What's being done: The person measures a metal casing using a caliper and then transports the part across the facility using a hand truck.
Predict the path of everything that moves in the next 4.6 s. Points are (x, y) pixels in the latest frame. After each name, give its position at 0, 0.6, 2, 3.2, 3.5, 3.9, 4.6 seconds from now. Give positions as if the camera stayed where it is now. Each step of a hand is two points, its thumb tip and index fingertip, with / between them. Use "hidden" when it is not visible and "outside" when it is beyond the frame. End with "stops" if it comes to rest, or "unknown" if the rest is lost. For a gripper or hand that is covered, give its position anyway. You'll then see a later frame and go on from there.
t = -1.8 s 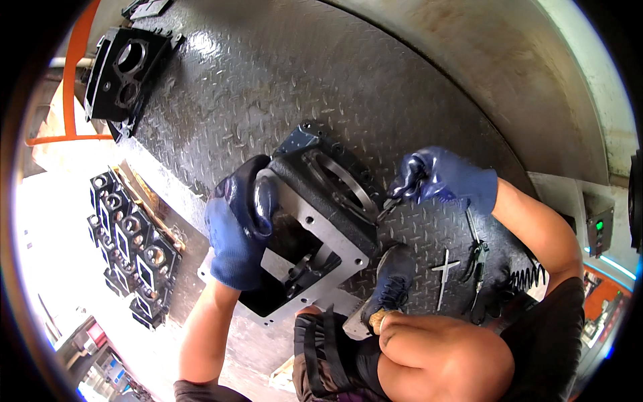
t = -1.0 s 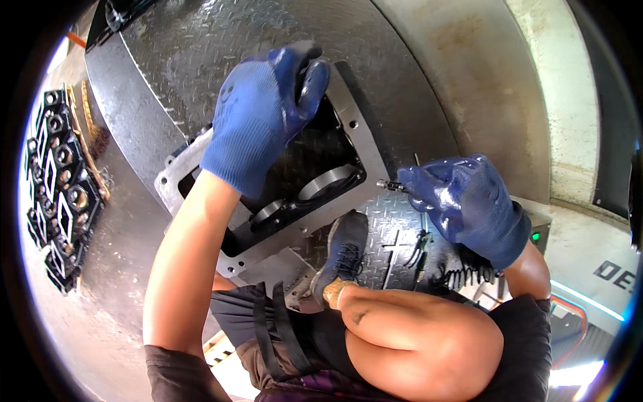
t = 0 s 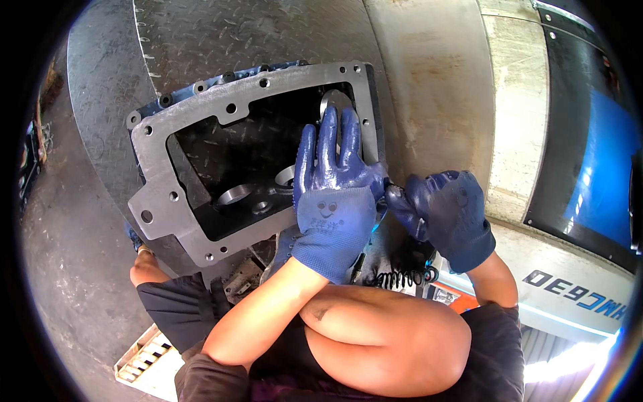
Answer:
black cast metal casing with machined rim: (256, 161) (260, 160) (254, 166) (265, 151) (258, 154) (264, 152) (265, 151)
small T-handle metal hand tool: (394, 188) (399, 190) (396, 189) (381, 183) (380, 186) stops
left hand: (371, 178)/(377, 167) (379, 177)/(376, 158) (159, 278)/(140, 241) (187, 75)/(183, 91) (186, 84)/(185, 99) (185, 85)/(182, 105) (186, 82)/(179, 104)
right hand: (391, 201)/(419, 201) (419, 204)/(410, 179) (409, 203)/(419, 189) (388, 181)/(385, 194) (386, 187)/(391, 189) (387, 193)/(389, 196) (392, 199)/(392, 204)

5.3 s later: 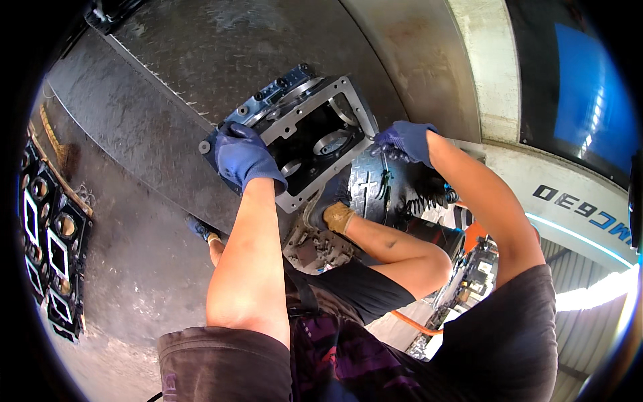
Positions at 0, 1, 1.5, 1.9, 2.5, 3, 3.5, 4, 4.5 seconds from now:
black cast metal casing with machined rim: (299, 139) (296, 138) (296, 138) (298, 140) (297, 138) (295, 140) (298, 140) (297, 139) (263, 127)
small T-handle metal hand tool: (376, 141) (382, 142) (382, 139) (380, 142) (383, 144) (376, 141) (384, 141) (389, 144) hidden
left hand: (238, 119)/(234, 129) (221, 122)/(218, 129) (222, 122)/(220, 131) (223, 122)/(219, 131) (223, 122)/(219, 129) (222, 121)/(218, 130) (226, 120)/(222, 129) (218, 121)/(216, 130) (203, 120)/(193, 118)
right hand: (380, 140)/(382, 149) (380, 138)/(387, 151) (381, 142)/(390, 147) (379, 143)/(387, 145) (390, 147)/(392, 145) (385, 147)/(387, 148) (379, 141)/(393, 153) (399, 148)/(399, 147) (330, 255)/(325, 253)

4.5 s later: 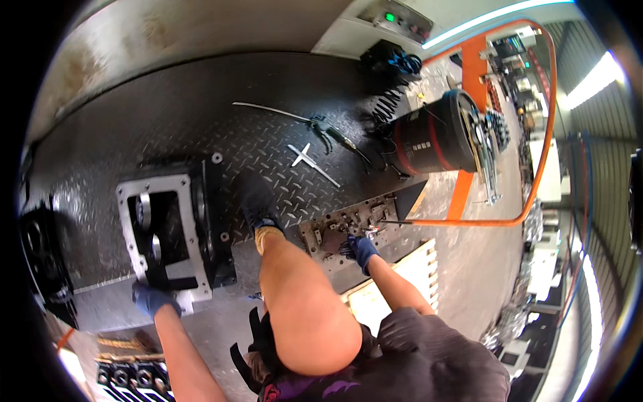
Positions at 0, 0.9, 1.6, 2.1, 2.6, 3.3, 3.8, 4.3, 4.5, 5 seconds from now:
black cast metal casing with machined rim: (171, 231) (177, 227) (197, 222) (208, 216) (213, 216) (174, 231) (75, 256) (110, 374) stops
left hand: (141, 278)/(140, 279) (157, 267)/(129, 258) (155, 284)/(133, 268) (158, 286)/(137, 275) (163, 284)/(139, 271) (238, 274)/(230, 275) (112, 292)/(116, 284) (289, 348)/(291, 344) (311, 355)/(314, 351) outside
right hand: (348, 232)/(343, 234) (326, 231)/(323, 232) (322, 232)/(318, 232) (328, 203)/(320, 201) (327, 202)/(326, 197) (220, 168)/(211, 151) (103, 193)/(87, 167) (257, 169)/(259, 164) (212, 241)/(213, 234) outside

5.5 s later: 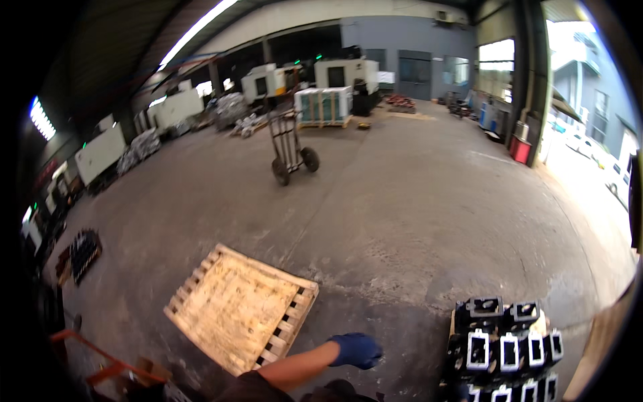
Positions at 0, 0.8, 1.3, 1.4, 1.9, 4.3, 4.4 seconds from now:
two-wheeled hand truck with orange grips: (287, 146) (287, 146) (287, 146) (287, 146) (287, 146) (294, 121) (294, 121)
left hand: (374, 357)/(372, 354) (349, 206)/(345, 203) (310, 203)/(308, 205) (304, 192)/(302, 195) (271, 176)/(270, 179) (272, 90)/(274, 91) (273, 90)/(275, 91)
right hand: (456, 356)/(461, 351) (375, 228)/(376, 226) (322, 174)/(320, 172) (312, 170)/(310, 168) (273, 159)/(271, 158) (311, 86)/(311, 83) (310, 85)/(310, 83)

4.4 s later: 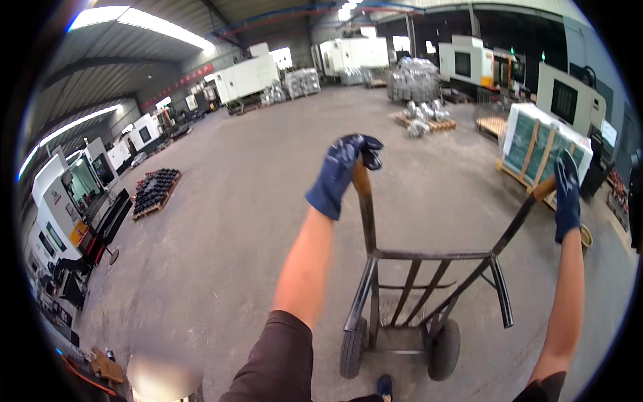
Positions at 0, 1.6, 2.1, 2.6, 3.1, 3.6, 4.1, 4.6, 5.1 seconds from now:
two-wheeled hand truck with orange grips: (422, 286) (399, 181) (376, 146) (372, 128) (358, 110) (346, 98) (340, 88) (337, 82) (334, 79)
left hand: (356, 139)/(376, 145) (373, 197)/(376, 206) (370, 140)/(369, 144) (359, 117)/(360, 115) (343, 99)/(344, 96) (330, 90)/(329, 89) (323, 83)/(322, 83) (319, 77)/(319, 77) (322, 72)/(322, 73)

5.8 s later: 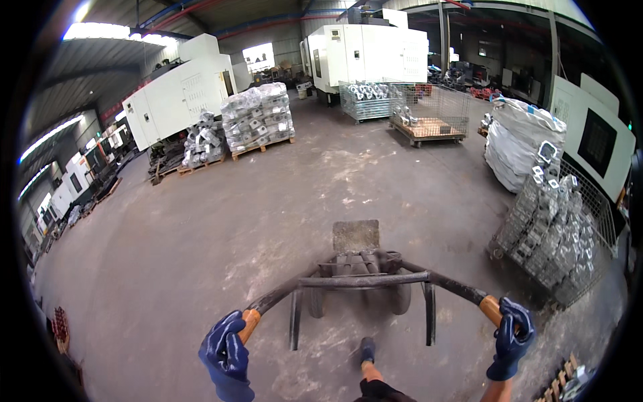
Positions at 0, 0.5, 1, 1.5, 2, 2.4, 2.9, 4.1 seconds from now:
two-wheeled hand truck with orange grips: (360, 271) (346, 143) (354, 106) (341, 91) (333, 84) (329, 81) (321, 75) (309, 76)
left hand: (234, 333)/(240, 325) (299, 166)/(300, 165) (314, 120)/(313, 120) (310, 102)/(310, 102) (317, 91)/(316, 90) (323, 84)/(322, 83) (314, 77)/(312, 78) (305, 78)/(305, 77)
right hand: (510, 316)/(507, 309) (451, 166)/(450, 163) (406, 117)/(406, 117) (379, 95)/(379, 95) (371, 85)/(371, 85) (364, 81)/(364, 81) (350, 73)/(350, 73) (329, 75)/(329, 76)

